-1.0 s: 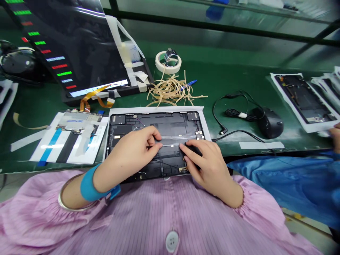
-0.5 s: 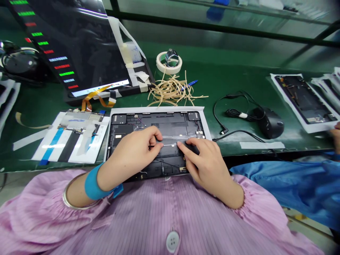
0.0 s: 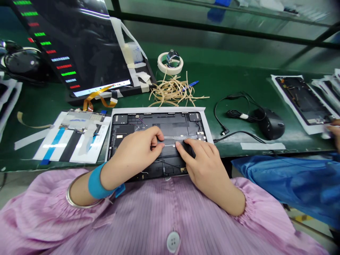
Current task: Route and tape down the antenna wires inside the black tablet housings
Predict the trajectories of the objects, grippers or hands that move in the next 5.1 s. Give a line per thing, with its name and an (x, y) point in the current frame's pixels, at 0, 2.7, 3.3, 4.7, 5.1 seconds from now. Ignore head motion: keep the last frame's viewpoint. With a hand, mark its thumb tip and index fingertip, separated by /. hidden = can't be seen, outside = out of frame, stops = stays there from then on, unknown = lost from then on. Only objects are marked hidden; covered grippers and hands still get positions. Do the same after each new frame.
left hand: (162, 144)/(161, 142) (155, 151)/(150, 143) (154, 144)/(153, 143) stops
right hand: (189, 158)/(177, 145) (168, 165)/(165, 148) (176, 160)/(174, 145) stops

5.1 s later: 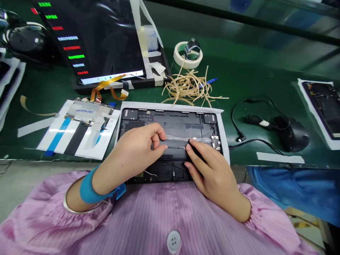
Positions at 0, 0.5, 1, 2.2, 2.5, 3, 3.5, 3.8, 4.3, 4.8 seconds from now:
thin gray antenna wire: (174, 147) (172, 147) (163, 147) (159, 146) (152, 146) (149, 146) (145, 147) (145, 149) (147, 148) (136, 162)
left hand: (164, 145)/(162, 141) (164, 146)/(163, 141) (158, 143)/(156, 139) (155, 144)/(156, 140) (143, 143)/(142, 138) (139, 145)/(140, 144) (137, 146)/(140, 143) (138, 147)/(141, 145) (142, 146)/(141, 147) (131, 140)/(133, 136)
right hand: (188, 164)/(186, 147) (179, 165)/(178, 148) (171, 165)/(170, 148) (164, 165)/(162, 147) (164, 164)/(162, 147) (163, 164)/(161, 147) (151, 169)/(154, 147) (151, 175)/(156, 146) (153, 174)/(154, 149) (151, 170)/(152, 148)

